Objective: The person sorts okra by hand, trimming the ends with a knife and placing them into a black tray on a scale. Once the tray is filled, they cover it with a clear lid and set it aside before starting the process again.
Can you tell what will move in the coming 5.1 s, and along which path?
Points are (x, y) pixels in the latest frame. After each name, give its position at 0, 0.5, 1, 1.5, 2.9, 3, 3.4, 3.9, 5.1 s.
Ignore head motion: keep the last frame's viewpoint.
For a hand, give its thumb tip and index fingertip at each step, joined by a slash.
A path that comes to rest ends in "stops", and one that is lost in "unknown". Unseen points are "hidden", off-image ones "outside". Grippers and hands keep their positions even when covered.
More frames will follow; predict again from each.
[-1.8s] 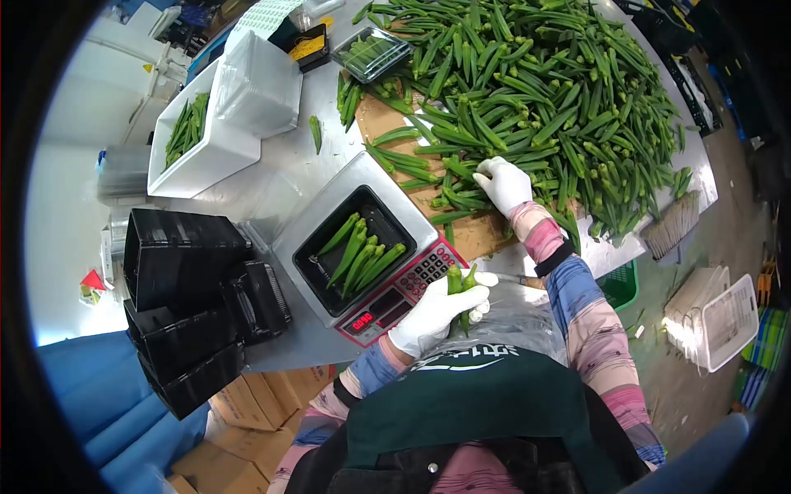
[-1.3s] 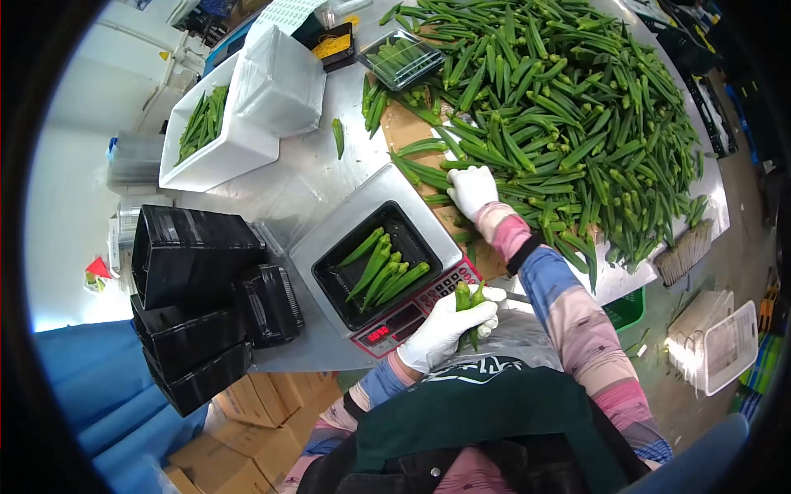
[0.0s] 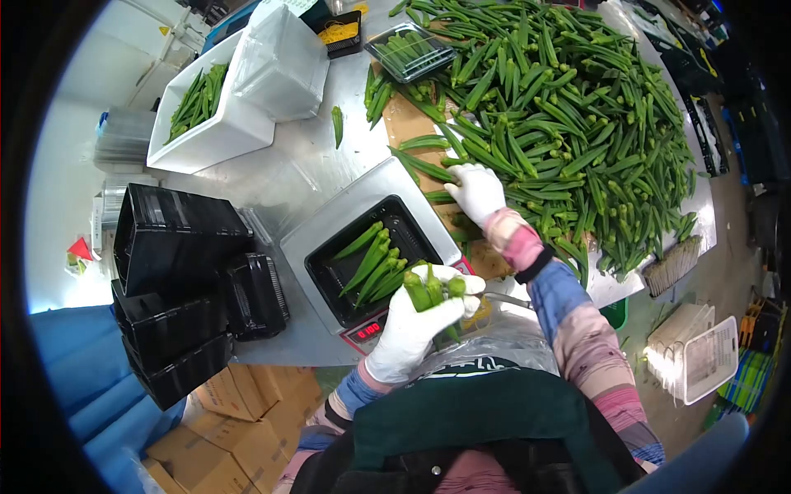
bunch of okra pods: (433, 303) (443, 297) (456, 321) (459, 329) (398, 235) (391, 242) (376, 236) stops
long okra pod: hidden (472, 156) (522, 195) (527, 213) (500, 196) stops
left hand: (462, 303)/(459, 278) (463, 294)/(469, 271) (484, 331)/(490, 309) (488, 348)/(493, 325) (396, 274)/(379, 233) (393, 284)/(369, 235) (271, 282)/(255, 259) (406, 258)/(381, 215) (502, 314)/(507, 283)
right hand: (446, 188)/(451, 174) (506, 174)/(487, 176) (549, 236)/(523, 235) (556, 260)/(530, 261) (484, 263)/(473, 255) (496, 261)/(485, 253) (509, 272)/(501, 267) (567, 257)/(560, 249) (607, 280)/(594, 256)

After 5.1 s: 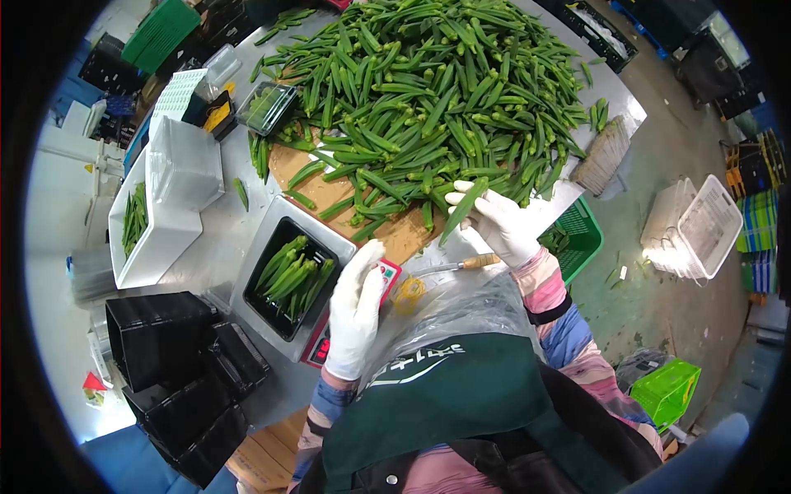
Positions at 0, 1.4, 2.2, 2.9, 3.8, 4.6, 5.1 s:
pair of okra pods: (463, 209) (401, 260) (299, 271) (300, 283) stops
okra pod: hidden hidden hidden hidden hidden (388, 244) (455, 259)
left hand: (377, 276)/(373, 248) (386, 268)/(397, 249) (293, 288)/(280, 267) (223, 331)/(207, 321) (312, 276)/(286, 250) (365, 279)/(367, 258) (375, 276)/(383, 259)
right hand: (481, 198)/(459, 184) (415, 244)/(404, 234) (404, 260)/(396, 249) (408, 274)/(400, 272) (457, 221)/(452, 212) (436, 235)/(419, 233) (482, 255)/(475, 253)

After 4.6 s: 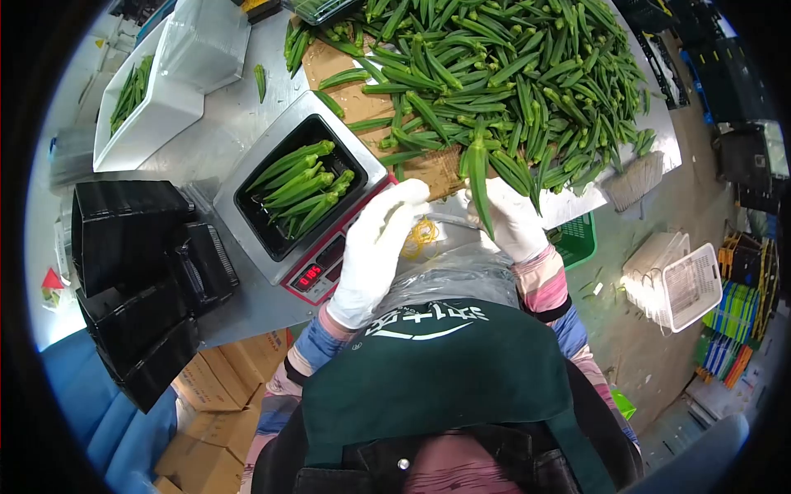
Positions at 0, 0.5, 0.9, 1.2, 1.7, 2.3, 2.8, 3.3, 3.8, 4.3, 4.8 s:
okra pod: (480, 183) (519, 224) (539, 208) stops
small bunch of okra pods: hidden hidden hidden (550, 168) (453, 230) (428, 236) (427, 229) (436, 227) (418, 223) stops
left hand: (407, 213)/(415, 189) (418, 213)/(427, 196) (433, 213)/(441, 199) (428, 221)/(435, 206) (471, 235)/(476, 213) (449, 231)/(455, 224) (447, 221)/(454, 213) (452, 231)/(457, 221) (432, 220)/(440, 210) (432, 220)/(438, 208) (430, 214)/(434, 206)
right hand: (494, 190)/(473, 181) (522, 226)/(513, 221) (554, 206)/(559, 202) (545, 187)/(540, 187) (488, 258)/(473, 259) (542, 175)/(541, 161) (567, 173)/(544, 157) (494, 198)/(491, 192) (531, 192)/(528, 185) (547, 201)/(533, 198) (551, 116)/(545, 130)

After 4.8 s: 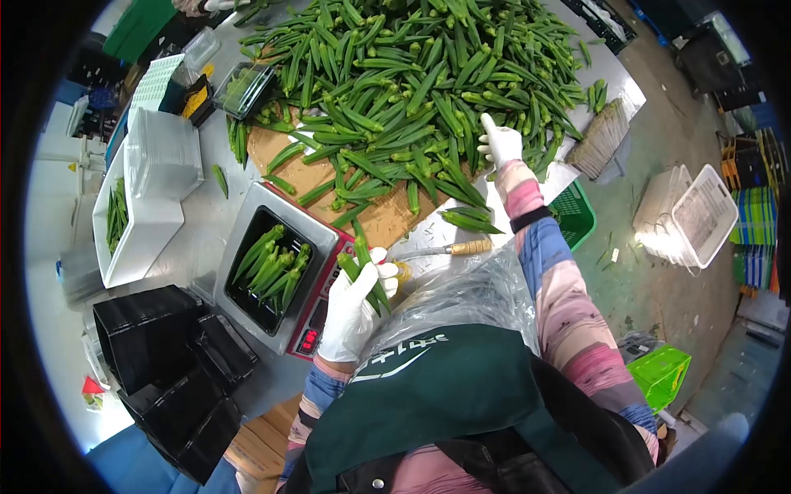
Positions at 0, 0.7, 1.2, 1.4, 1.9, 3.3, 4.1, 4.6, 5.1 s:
small bunch of okra pods: (362, 274) (368, 271) (369, 270) (369, 271) (359, 271) (360, 270) (362, 258) (265, 254) (261, 266)
long okra pod: hidden (491, 159) (483, 170) (455, 173) (462, 184) (462, 184) hidden hidden hidden
okra pod: hidden hidden hidden hidden hidden (405, 85) (353, 277) hidden hidden
left hand: (371, 267)/(379, 255) (377, 268)/(386, 253) (376, 268)/(385, 256) (378, 267)/(386, 254) (371, 261)/(379, 250) (363, 262)/(373, 251) (355, 298)/(333, 263) (246, 300)/(216, 271) (218, 359)/(200, 348)
right hand: (481, 117)/(483, 132) (504, 196)/(476, 187) (499, 205)/(470, 199) (477, 201)/(464, 197) (495, 77)/(502, 74) (435, 95)/(417, 108) (367, 282)/(363, 272) (385, 255)/(377, 245) (361, 266)/(338, 232)

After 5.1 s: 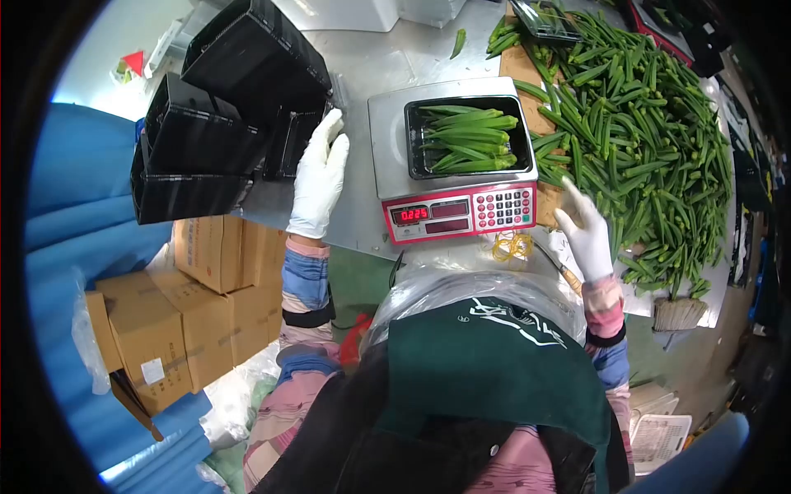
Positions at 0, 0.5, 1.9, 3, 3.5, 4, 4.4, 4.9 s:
clear plastic lid: hidden (375, 77) (379, 72) (462, 127) (462, 128) (463, 120) (587, 145) (606, 160)
large okra pod: hidden hidden (470, 110) (470, 110) (470, 110) (470, 110) (485, 114) (489, 120)
left hand: (347, 139)/(338, 113) (460, 150)/(432, 100) (375, 95)/(371, 94) (418, 103)/(414, 87) (419, 103)/(419, 89) (424, 91)/(429, 75) (454, 99)/(457, 90) (485, 121)/(495, 111)
right hand: (554, 216)/(565, 180) (479, 150)/(490, 103) (551, 175)/(546, 159) (511, 114)/(530, 88) (512, 117)/(520, 95) (517, 114)/(529, 91) (630, 180)/(626, 170) (565, 284)/(574, 269)

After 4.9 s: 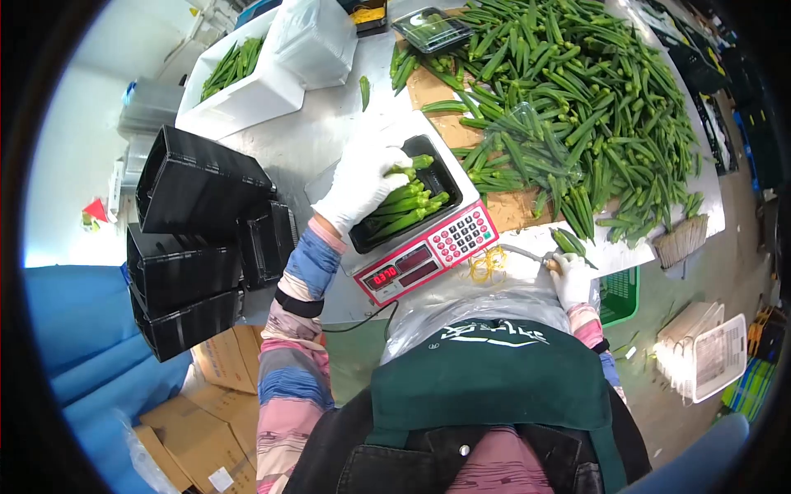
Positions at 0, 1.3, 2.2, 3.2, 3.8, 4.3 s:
clear plastic lid: (534, 146) (534, 146) (534, 146) (478, 151) (391, 192) (398, 193)
knife with wooden handle: (539, 258) (529, 252) (539, 258) (507, 267) hidden hidden
large okra pod: (410, 164) (513, 247) (396, 164) stops
left hand: (401, 174)/(405, 161) (535, 265)/(537, 246) (362, 174)/(365, 163) (319, 207)/(285, 173) (329, 177)/(325, 161) (344, 168)/(351, 160)
right hand: (552, 274)/(556, 256) (551, 271)/(560, 243) (542, 245)/(545, 229) (525, 172)/(512, 144) (419, 148)/(416, 127) (425, 139)/(419, 132)

